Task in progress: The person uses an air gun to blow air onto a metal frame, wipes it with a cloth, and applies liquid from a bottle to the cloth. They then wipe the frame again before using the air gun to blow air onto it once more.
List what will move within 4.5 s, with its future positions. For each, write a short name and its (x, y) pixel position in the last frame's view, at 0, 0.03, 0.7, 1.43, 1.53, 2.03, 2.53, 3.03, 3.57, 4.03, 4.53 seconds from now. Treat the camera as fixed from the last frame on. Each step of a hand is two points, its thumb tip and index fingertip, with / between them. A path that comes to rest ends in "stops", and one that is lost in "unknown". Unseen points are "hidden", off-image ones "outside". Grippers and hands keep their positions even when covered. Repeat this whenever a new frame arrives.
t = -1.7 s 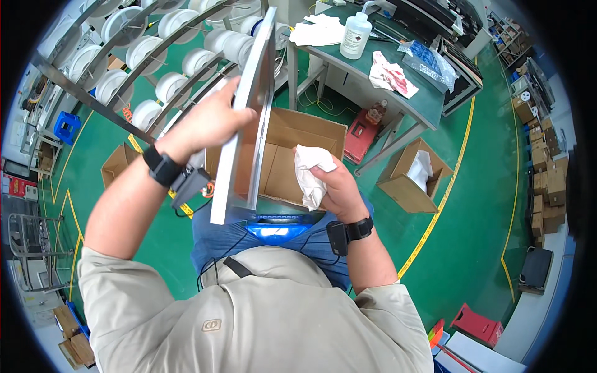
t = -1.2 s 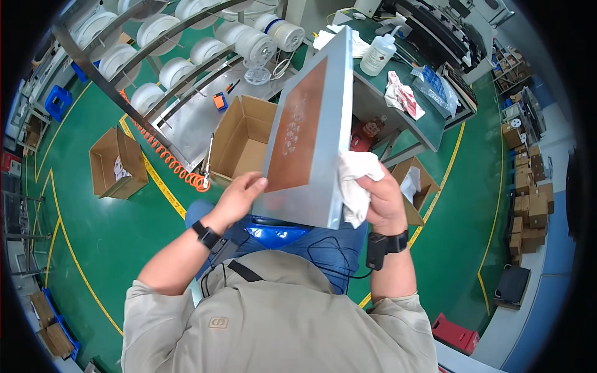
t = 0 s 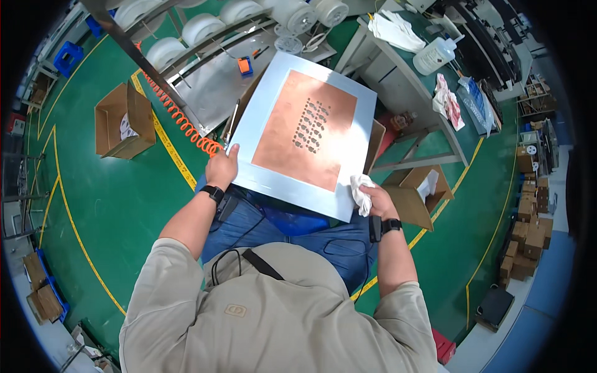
white wiping cloth: (361, 193) (361, 192) (309, 143) (296, 162) (299, 150) (300, 145) (311, 132) (324, 121) (321, 135) (311, 154) (320, 130)
left hand: (235, 146)/(224, 160) (236, 146)/(225, 160) (273, 146)/(267, 127) (274, 145)/(274, 127) stops
right hand: (359, 186)/(354, 179) (358, 185)/(353, 179) (313, 151)/(311, 137) (305, 166)/(298, 157) (309, 157)/(301, 148) (302, 143)/(299, 138) (317, 134)/(311, 130) (331, 128)/(323, 116) (327, 134)/(320, 125) (321, 159)/(312, 153) (326, 134)/(320, 123)

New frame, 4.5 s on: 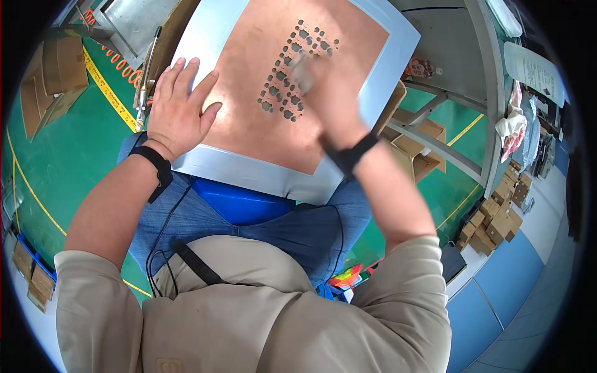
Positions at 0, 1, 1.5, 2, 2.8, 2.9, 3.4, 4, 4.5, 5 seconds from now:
white wiping cloth: (301, 72) (327, 65) (291, 110) (234, 139) (331, 46) (334, 25) (303, 52) (302, 120) (252, 187) hidden
right hand: (311, 80)/(304, 62) (354, 59)/(352, 45) (327, 99)/(317, 83) (273, 127)/(262, 119) (354, 44)/(357, 31) (350, 28)/(351, 17) (330, 54)/(321, 37) (330, 98)/(324, 84) (279, 149)/(259, 139) (404, 209)/(372, 201)

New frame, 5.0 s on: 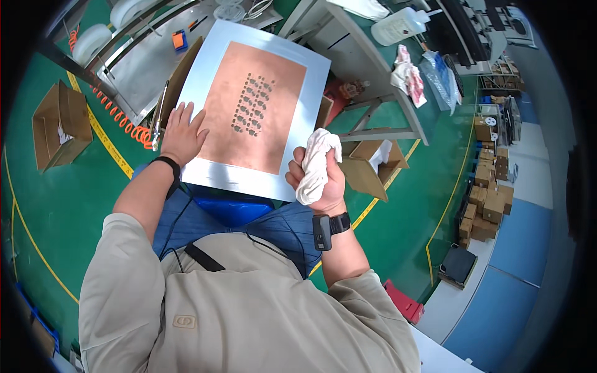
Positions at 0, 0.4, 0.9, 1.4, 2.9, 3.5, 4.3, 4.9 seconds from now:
white wiping cloth: (316, 165) (320, 161) (430, 108) (434, 114) stops
metal air gun with orange coiled hose: (157, 129) (157, 129) (157, 129) (157, 129) (157, 129) (166, 130) (501, 230) (533, 308)
left hand: (204, 131)/(202, 110) (199, 159)/(196, 130) (204, 166)/(213, 145) (204, 170)/(215, 149) unknown
right hand: (334, 148)/(307, 146) (337, 144)/(314, 138) (443, 109)/(452, 116) (344, 165)/(348, 157) (178, 170)/(183, 163) (165, 133)/(170, 133) (475, 235)/(508, 165) unknown

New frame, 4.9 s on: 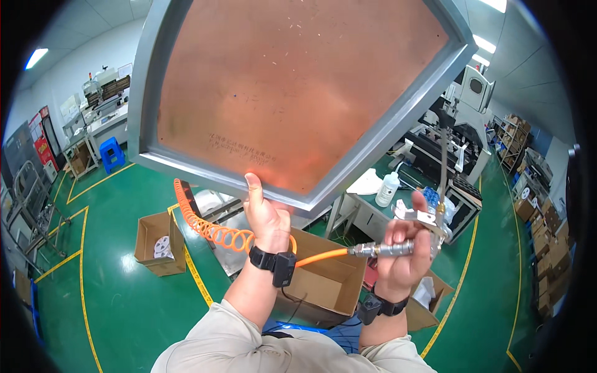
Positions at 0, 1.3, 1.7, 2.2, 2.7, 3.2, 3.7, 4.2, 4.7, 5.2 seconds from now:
metal frame with copper stencil sheet: (289, 84) (275, 197) (258, 115) (259, 42) (252, 8) outside outside (254, 2) (251, 7) (247, 9)
metal air gun with orange coiled hose: (427, 233) (369, 249) (372, 241) (379, 208) (444, 199) (455, 168) (446, 119) (475, 112) (481, 113) (483, 114)
left hand: (246, 174)/(264, 170) (208, 253)/(200, 247) (213, 200)/(205, 221) (212, 140)/(211, 140) (203, 101)/(209, 102) (196, 85)/(201, 85) (192, 87)/(197, 89) (187, 94)/(190, 90) (183, 101)/(185, 99) (179, 106)/(182, 101)
right hand: (426, 236)/(426, 198) (363, 251)/(365, 231) (371, 240)/(379, 223) (331, 214)/(387, 129) (350, 246)/(456, 41) (385, 219)/(461, 35) (373, 161)/outside (412, 163)/outside (427, 149)/outside (419, 137)/outside

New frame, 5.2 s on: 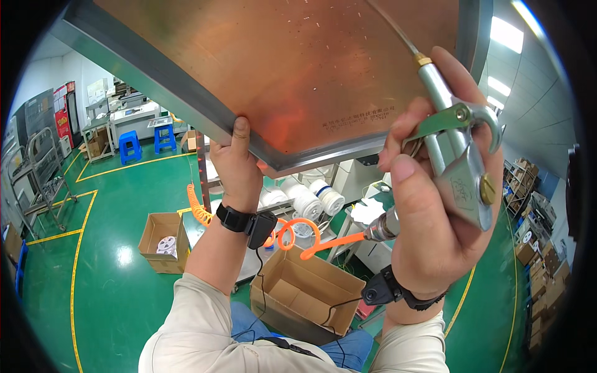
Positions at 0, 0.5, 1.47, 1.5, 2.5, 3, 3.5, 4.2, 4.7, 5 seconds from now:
metal frame with copper stencil sheet: (303, 51) (295, 48) (285, 50) (286, 49) (279, 50) (277, 51) (282, 53) (289, 58) stops
metal air gun with orange coiled hose: (457, 151) (454, 139) (462, 143) (463, 142) (463, 140) (472, 140) (462, 140) (467, 132) (431, 131) (430, 122)
left hand: (239, 117)/(236, 114) (238, 117)/(235, 114) (236, 125)/(236, 123) (235, 126)/(236, 124) (227, 128)/(226, 125) (225, 128)/(225, 126) (228, 129)/(228, 128) (233, 131)/(234, 130) stops
right hand: (400, 156)/(435, 67) (404, 140)/(442, 58) (409, 148)/(439, 57) (411, 151)/(439, 60) (411, 151)/(443, 61) (411, 151)/(444, 51) (408, 148)/(440, 56) (403, 150)/(430, 62) (368, 144)/(405, 44) (366, 126)/(400, 37)

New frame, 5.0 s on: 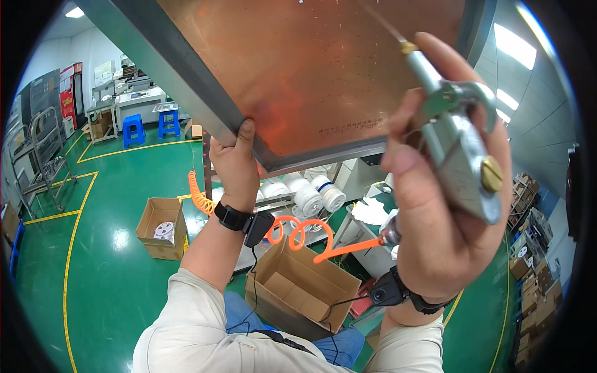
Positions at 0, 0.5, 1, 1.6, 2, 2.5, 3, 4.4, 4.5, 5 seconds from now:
metal frame with copper stencil sheet: (312, 54) (308, 55) (308, 57) (304, 59) (307, 63) (313, 60) (314, 56) (298, 54) (294, 54) (289, 62)
metal air gun with orange coiled hose: (457, 138) (449, 130) (459, 119) (435, 112) (423, 124) (446, 127) (435, 139) (384, 133) (422, 118) (366, 142)
right hand: (399, 135)/(435, 51) (395, 137)/(424, 48) (396, 136)/(425, 46) (389, 122)/(409, 41) (371, 142)/(390, 56) (397, 133)/(423, 66) (385, 140)/(410, 66) (356, 138)/(365, 61) (384, 122)/(405, 57) (356, 146)/(352, 72)

